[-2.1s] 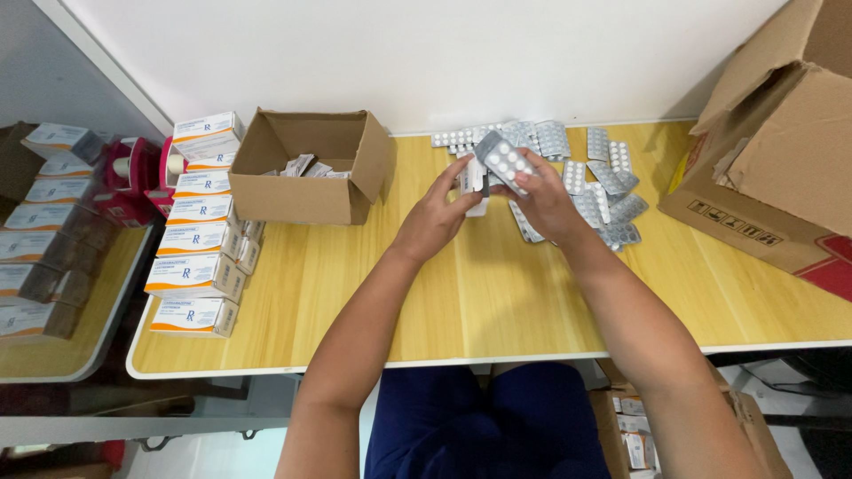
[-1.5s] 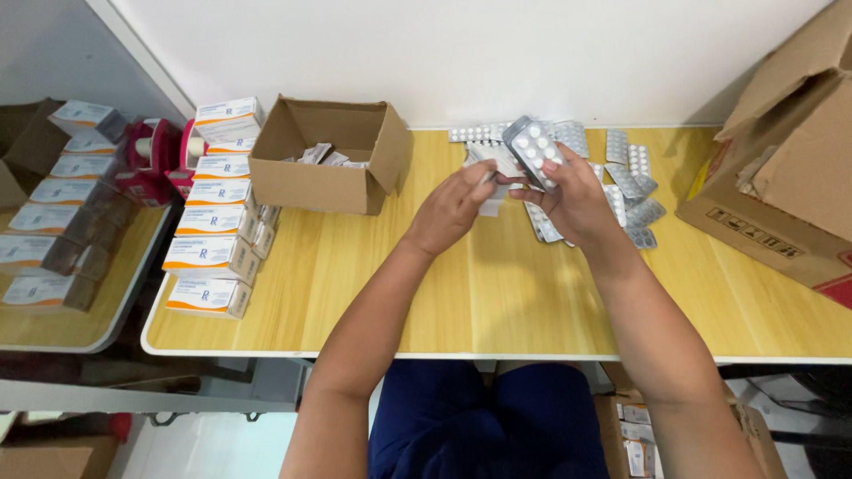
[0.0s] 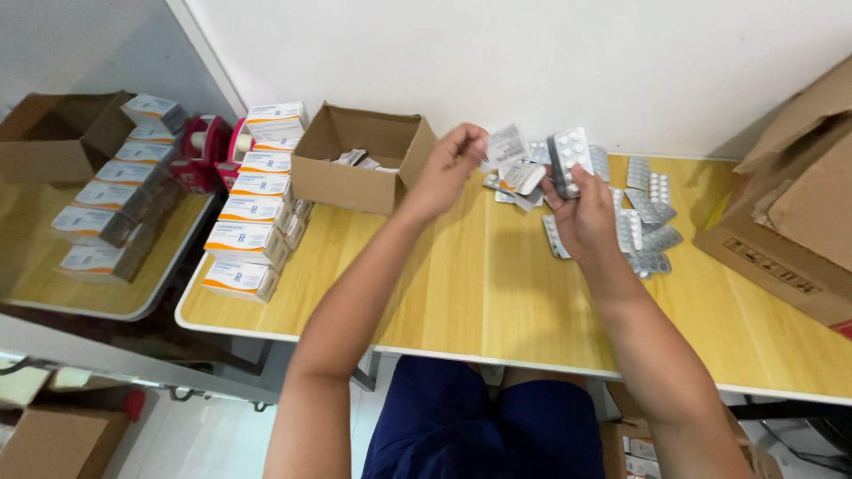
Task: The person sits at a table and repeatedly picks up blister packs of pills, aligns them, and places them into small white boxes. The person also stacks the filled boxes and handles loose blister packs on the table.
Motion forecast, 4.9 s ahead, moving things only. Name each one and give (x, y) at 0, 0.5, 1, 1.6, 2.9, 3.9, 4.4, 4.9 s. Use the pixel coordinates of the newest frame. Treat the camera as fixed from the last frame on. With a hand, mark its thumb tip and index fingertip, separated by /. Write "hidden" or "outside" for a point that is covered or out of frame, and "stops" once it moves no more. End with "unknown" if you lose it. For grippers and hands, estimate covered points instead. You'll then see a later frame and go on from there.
white and orange medicine box: (522, 181) (521, 193) (513, 197) (510, 196) (516, 195) (520, 195) (514, 194) (513, 202)
stack of pill blister packs: (570, 160) (558, 168) (541, 173) (544, 172) (550, 170) stops
folded paper leaflet: (503, 146) (507, 166) (501, 168) (494, 168) (494, 173) (507, 180) (509, 196) (516, 207)
left hand: (484, 141)/(488, 145) (498, 175)/(511, 173) (503, 178)/(508, 177) (494, 172)/(503, 178) (509, 184)/(494, 178) (501, 191)/(502, 171) (507, 205)/(513, 189) (516, 213)/(510, 198)
right hand: (579, 168)/(563, 163) (564, 177)/(549, 166) (547, 180)/(537, 170) (550, 180)/(539, 170) (556, 177)/(542, 165) (561, 177)/(551, 164) (556, 181)/(541, 166) (563, 176)/(538, 171)

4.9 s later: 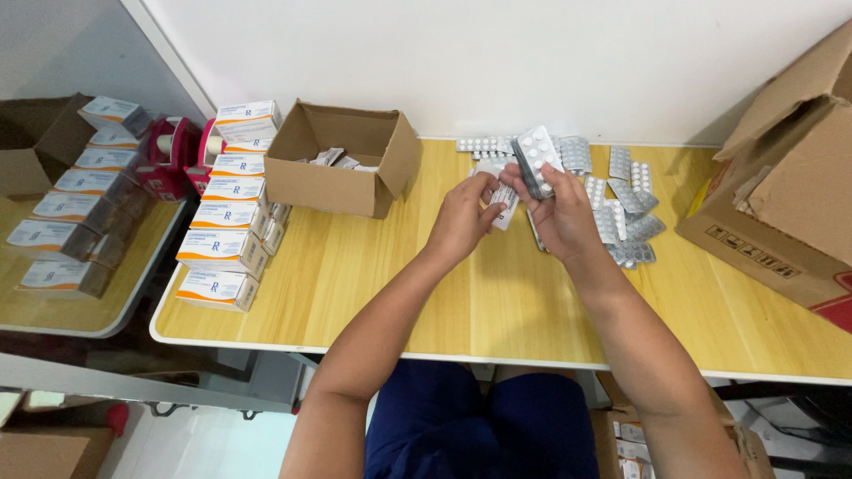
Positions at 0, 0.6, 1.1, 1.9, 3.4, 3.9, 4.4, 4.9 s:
white and orange medicine box: (498, 194) (502, 189) (504, 245) (480, 178) (508, 199) (488, 190) (508, 181) (514, 197)
stack of pill blister packs: (538, 160) (544, 156) (519, 203) (536, 178) (521, 196) (501, 184) (511, 178) (527, 188)
left hand: (502, 206)/(495, 191) (503, 210)/(480, 184) (512, 239)/(521, 212) (469, 168)/(481, 156) (501, 190)/(517, 178) (466, 167)/(493, 169) (512, 204)/(494, 161) (514, 206)/(521, 175)
right hand: (547, 165)/(522, 162) (559, 159)/(533, 159) (534, 207)/(507, 197) (549, 184)/(522, 176) (542, 187)/(528, 156) (498, 221)/(491, 177) (546, 167)/(537, 153) (554, 166)/(564, 150)

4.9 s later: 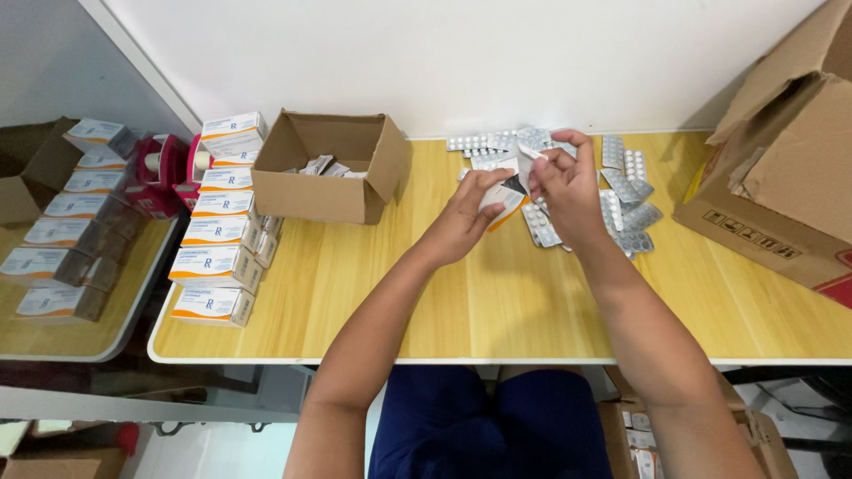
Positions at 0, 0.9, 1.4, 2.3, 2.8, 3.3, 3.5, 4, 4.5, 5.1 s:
white and orange medicine box: (503, 194) (500, 216) (497, 213) (493, 221) (493, 223) (494, 216) (501, 217) (499, 215) (495, 211) (335, 166)
stack of pill blister packs: (515, 184) (497, 203) (496, 205) (507, 212) (504, 214) (493, 200) hidden hidden hidden hidden
left hand: (503, 203)/(508, 171) (494, 238)/(496, 202) (492, 233)/(492, 203) (490, 232)/(499, 195) (496, 233)/(493, 205) (497, 222)/(486, 186) (503, 224)/(501, 197) (502, 222)/(484, 194) (494, 229)/(482, 192) (338, 202)/(313, 149)
right hand: (541, 160)/(550, 144) (509, 187)/(515, 174) (514, 199)/(489, 196) (513, 201)/(510, 198) (504, 211)/(503, 204) (511, 189)/(510, 173) (515, 176)/(509, 171) (504, 207)/(508, 199) (507, 219)/(508, 204) (480, 206)/(472, 189)

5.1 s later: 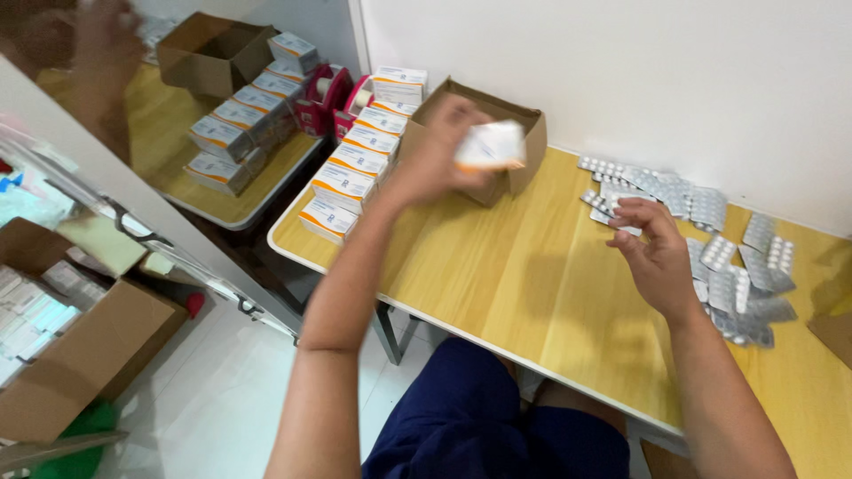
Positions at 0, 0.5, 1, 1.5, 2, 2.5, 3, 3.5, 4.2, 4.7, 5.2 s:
white and orange medicine box: (490, 146) (387, 109) (400, 102) stops
stack of silver blister packs: hidden hidden hidden hidden hidden (628, 213) (569, 177) (591, 202) (620, 225) (594, 229) (620, 224)
silver pill blister pack: hidden hidden hidden hidden (665, 309) (635, 275) (601, 236) (637, 218) hidden hidden hidden
silver pill blister pack: hidden hidden hidden hidden hidden hidden hidden hidden hidden (668, 254) (683, 229)
left hand: (485, 178)/(486, 124) (369, 128)/(385, 97) (530, 151)/(550, 133) (645, 226)/(651, 206) (625, 223)/(624, 222) (619, 184)/(637, 216) (583, 171)/(590, 159) (613, 192)/(601, 196) (636, 218)/(625, 212) (606, 204)/(605, 204) (644, 233)/(636, 222)
right hand: (616, 233)/(617, 214) (585, 254)/(586, 237) (685, 237)/(694, 222) (722, 266)/(741, 251) (687, 280)/(712, 258) (659, 234)/(663, 219) (611, 251)/(620, 231) (633, 227)/(648, 222) (645, 228)/(645, 225) (653, 266)/(683, 237) (671, 231)/(682, 224)

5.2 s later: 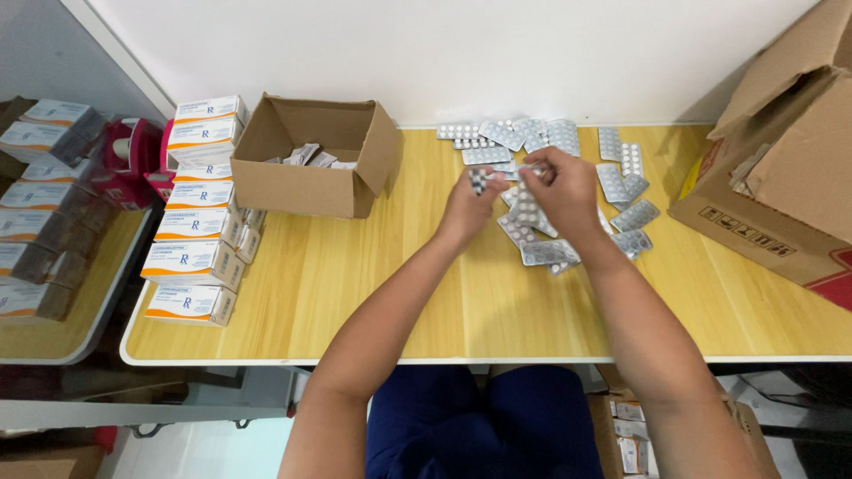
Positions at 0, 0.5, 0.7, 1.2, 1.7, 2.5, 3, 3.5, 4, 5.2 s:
stack of silver blister packs: (481, 182) (484, 185) (484, 184) (466, 184) (482, 181) (469, 183) (460, 188) (469, 191) (458, 187) (472, 189)
silver pill blister pack: (530, 169) (507, 172) (497, 176) hidden hidden hidden hidden hidden hidden hidden
silver pill blister pack: hidden (531, 217) (531, 217) (531, 219) (494, 167) hidden hidden hidden hidden hidden
silver pill blister pack: hidden hidden hidden (511, 202) (511, 202) (490, 194) hidden hidden hidden hidden
silver pill blister pack: (515, 229) (515, 229) (515, 229) (515, 229) (515, 229) (515, 229) (510, 212) (481, 192) (476, 185) hidden
left hand: (503, 183)/(493, 174) (507, 185)/(493, 169) (501, 177)/(493, 169) (486, 170)/(475, 167) (506, 179)/(492, 167) (491, 169)/(474, 160) (466, 166)/(459, 156) (484, 170)/(464, 160) (469, 170)/(452, 154) (491, 174)/(470, 156)
right hand: (521, 175)/(528, 164) (510, 186)/(513, 165) (506, 183)/(501, 171) (536, 213)/(551, 204) (512, 188)/(511, 187) (489, 213)/(488, 190) (507, 223)/(508, 207) (495, 209)/(475, 174) (529, 207)/(523, 176) (574, 227)/(582, 210)

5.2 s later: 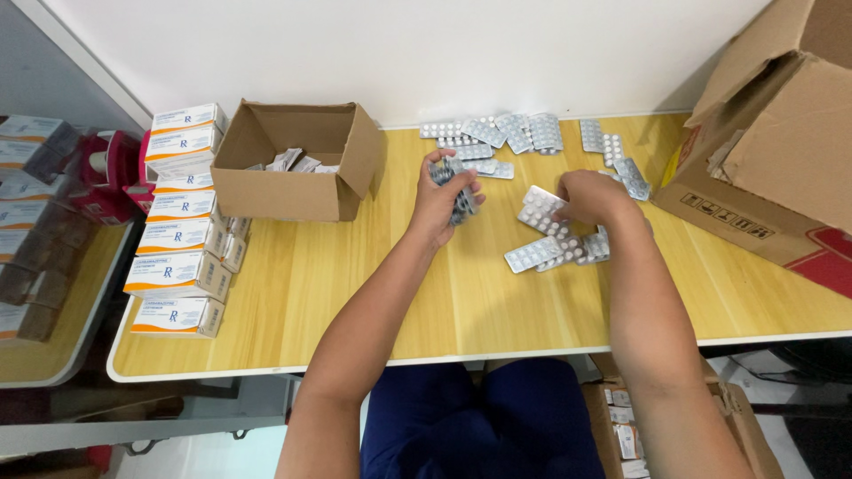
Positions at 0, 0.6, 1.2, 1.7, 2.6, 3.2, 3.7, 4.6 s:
stack of silver blister packs: (455, 188) (454, 188) (481, 191) (482, 195) (464, 187) (459, 186) stops
silver pill blister pack: (543, 204) (543, 204) (543, 204) (543, 204) (543, 204) (489, 156) hidden hidden
left hand: (473, 172)/(452, 155) (466, 161)/(449, 156) (499, 178)/(478, 158) (499, 180)/(493, 161) (481, 175)/(481, 169) (473, 172)/(473, 166) (467, 167)/(465, 168) (466, 166)/(454, 160)
right hand: (558, 221)/(566, 204) (466, 195)/(472, 184) (469, 248)/(482, 143) (462, 234)/(471, 148) (502, 216)/(504, 137) (497, 173)/(504, 156) (477, 195)/(470, 177) (475, 190)/(473, 179)

